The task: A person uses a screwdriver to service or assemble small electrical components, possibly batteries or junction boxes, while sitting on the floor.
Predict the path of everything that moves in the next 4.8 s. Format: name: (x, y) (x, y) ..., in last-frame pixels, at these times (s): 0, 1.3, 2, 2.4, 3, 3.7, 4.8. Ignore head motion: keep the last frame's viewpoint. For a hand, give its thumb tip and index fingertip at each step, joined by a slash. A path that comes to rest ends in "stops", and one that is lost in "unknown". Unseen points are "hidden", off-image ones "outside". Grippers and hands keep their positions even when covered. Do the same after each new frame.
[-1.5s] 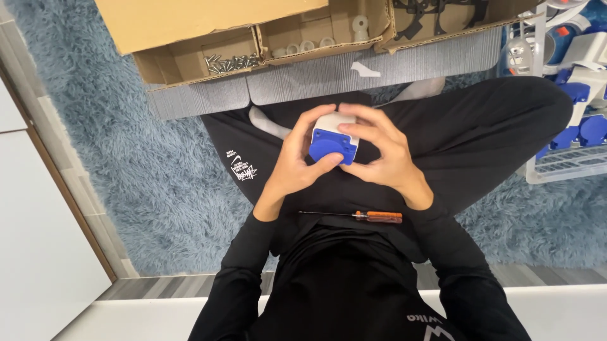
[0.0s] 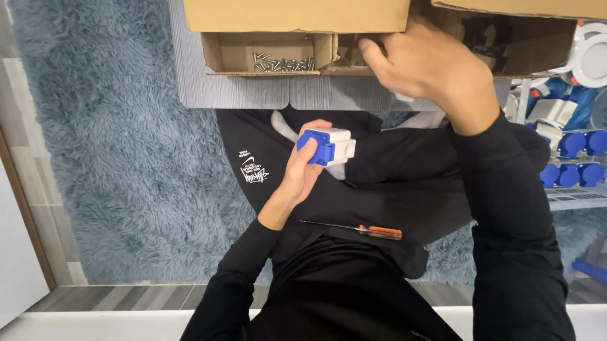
blue and white socket box: (325, 147) (313, 149) (348, 161) (349, 163) (363, 172) (365, 181) (368, 181)
left hand: (313, 143)/(327, 126) (293, 141)/(312, 125) (354, 174)/(341, 136) (358, 179)/(343, 139) (376, 198)/(362, 149) (375, 211)/(362, 162) (374, 199)/(369, 162)
right hand: (373, 45)/(388, 52) (375, 167)/(383, 161) (380, 165)/(384, 153) (374, 168)/(377, 159) (377, 166)/(376, 157) (382, 187)/(375, 172) (378, 148)/(368, 186)

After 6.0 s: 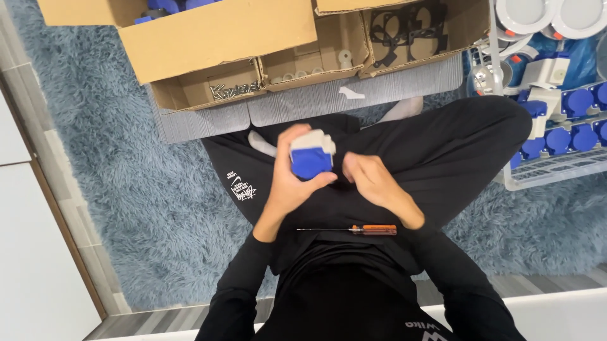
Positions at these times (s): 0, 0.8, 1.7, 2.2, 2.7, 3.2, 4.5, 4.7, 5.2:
blue and white socket box: (311, 156) (303, 115) (297, 111) stops
orange-handled screwdriver: (360, 229) (361, 219) (300, 86) (268, 84) (299, 97) (371, 146) (384, 150) (385, 152) (396, 134)
small metal screw: hidden hidden hidden hidden (208, 91) (257, 155) (271, 162) (273, 162) (295, 162)
left hand: (337, 173)/(309, 131) (325, 130)/(290, 97) (258, 152)/(250, 147) (262, 143)/(251, 142) (260, 150)/(251, 142) (263, 161)/(247, 144) (271, 165)/(270, 158) (274, 165)/(272, 161) (288, 151)/(278, 133)
right hand: (346, 158)/(350, 181) (373, 228)/(364, 219) (325, 101)/(356, 76) (281, 95)/(304, 82) (324, 104)/(355, 86) (409, 151)/(437, 131) (425, 148)/(449, 130) (422, 150)/(450, 128) (440, 120)/(477, 82)

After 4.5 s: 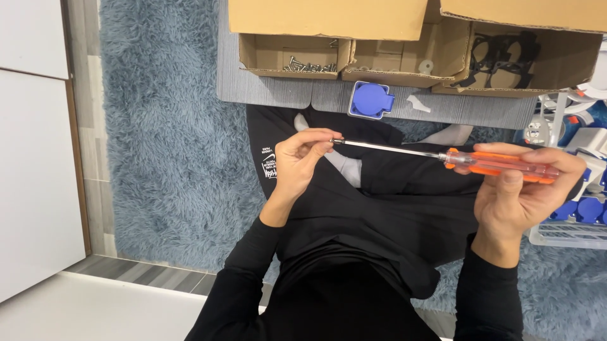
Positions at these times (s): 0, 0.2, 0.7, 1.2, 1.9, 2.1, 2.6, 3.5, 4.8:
blue and white socket box: (370, 99) (370, 99) (370, 99) (373, 103) (381, 107) (381, 108) (379, 113) (381, 114) (379, 108)
orange-handled screwdriver: (460, 160) (461, 161) (490, 145) (491, 93) (471, 88) (471, 87) (463, 82) (464, 78) (463, 66)
small metal screw: (335, 141) (337, 141) (364, 147) (395, 108) hidden hidden hidden hidden hidden
left hand: (329, 145)/(330, 138) (331, 145)/(332, 141) (354, 135)/(354, 114) (375, 122)/(366, 87) (374, 127)/(373, 91) (375, 127)/(373, 93) (382, 127)/(375, 92) (394, 138)/(381, 95) (399, 130)/(372, 91)
right hand: (508, 168)/(537, 157) (504, 169)/(539, 156) (538, 143)/outside (520, 85)/outside (447, 89)/(528, 26) (428, 98)/(515, 30) (449, 97)/(491, 29) (450, 92)/(485, 25) (409, 63)/outside

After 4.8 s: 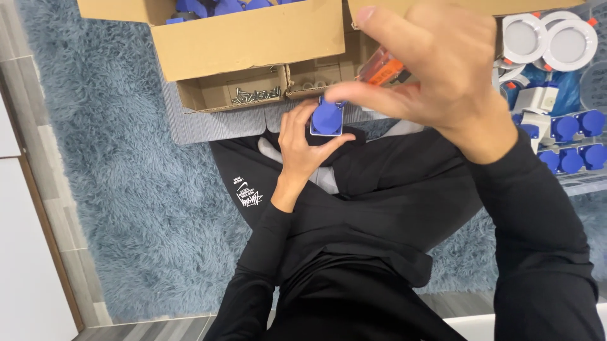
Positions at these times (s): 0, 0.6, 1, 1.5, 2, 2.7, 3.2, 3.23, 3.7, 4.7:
orange-handled screwdriver: (370, 75) (366, 71) (359, 76) (361, 74) (355, 93) (353, 77) (350, 82) (352, 81) (345, 86) (321, 78)
left hand: (352, 132)/(316, 104) (348, 134)/(316, 104) (348, 134)/(317, 104) (348, 134)/(316, 104) (348, 135)/(316, 104) (347, 132)/(312, 105) (345, 132)/(312, 104) (344, 132)/(312, 104) (342, 130)/(312, 106) (326, 136)/(311, 110)
right hand: (327, 79)/(359, 20) (359, 73)/(366, 17) (347, 92)/(349, 24) (345, 66)/(355, 15) (387, 107)/(341, 58) (342, 50)/(372, 5) (357, 85)/(390, 21) (357, 80)/(391, 17) (352, 97)/(371, 34) (338, 81)/(354, 45)

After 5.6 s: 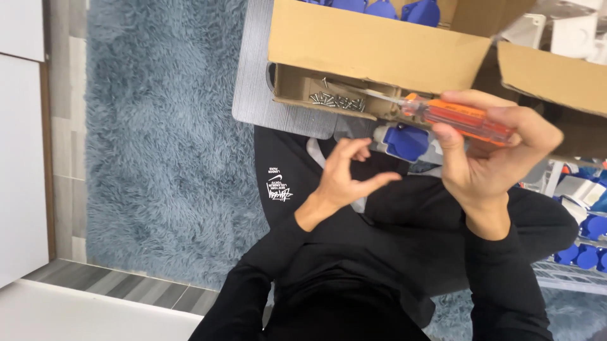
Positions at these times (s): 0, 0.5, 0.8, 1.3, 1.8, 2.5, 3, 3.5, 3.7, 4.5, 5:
orange-handled screwdriver: (425, 109) (513, 205) (516, 221) (521, 227) (577, 200) (570, 154) (541, 135) (558, 156) (540, 142) (539, 149) (525, 151)
small metal screw: (325, 83) (362, 152) (378, 178) (384, 186) (466, 182) (474, 168) hidden hidden hidden hidden hidden
left hand: (392, 176)/(367, 140) (351, 169)/(348, 140) (373, 185)/(377, 166) (379, 186)/(382, 178) (414, 163)/(401, 130) stops
right hand: (441, 117)/(500, 119) (550, 221)/outside (558, 239)/outside (556, 245)/outside (606, 205)/outside (560, 143)/outside (503, 112)/outside (534, 165)/outside (504, 136)/(597, 83) (526, 158)/(588, 96) (486, 148)/(557, 103)

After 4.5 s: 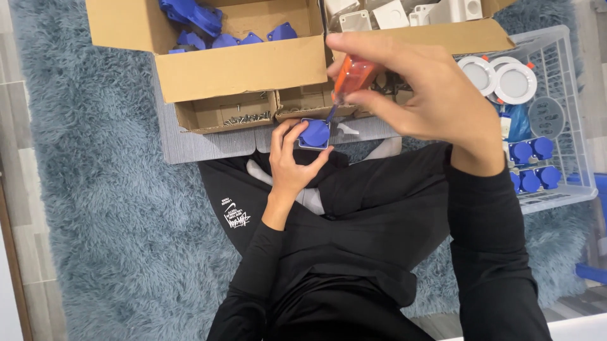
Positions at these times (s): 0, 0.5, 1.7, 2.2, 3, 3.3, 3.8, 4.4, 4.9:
orange-handled screwdriver: (345, 86) (343, 92) (346, 94) (347, 97) (349, 94) (347, 100) (353, 95) (347, 104) (349, 92)
right hand: (353, 98)/(335, 39) (329, 103)/(327, 51) (334, 106)/(332, 50) (349, 106)/(333, 53) (312, 91)/(339, 50) (368, 106)/(335, 57) (328, 93)/(339, 56) (364, 109)/(333, 65) (318, 86)/(339, 54)

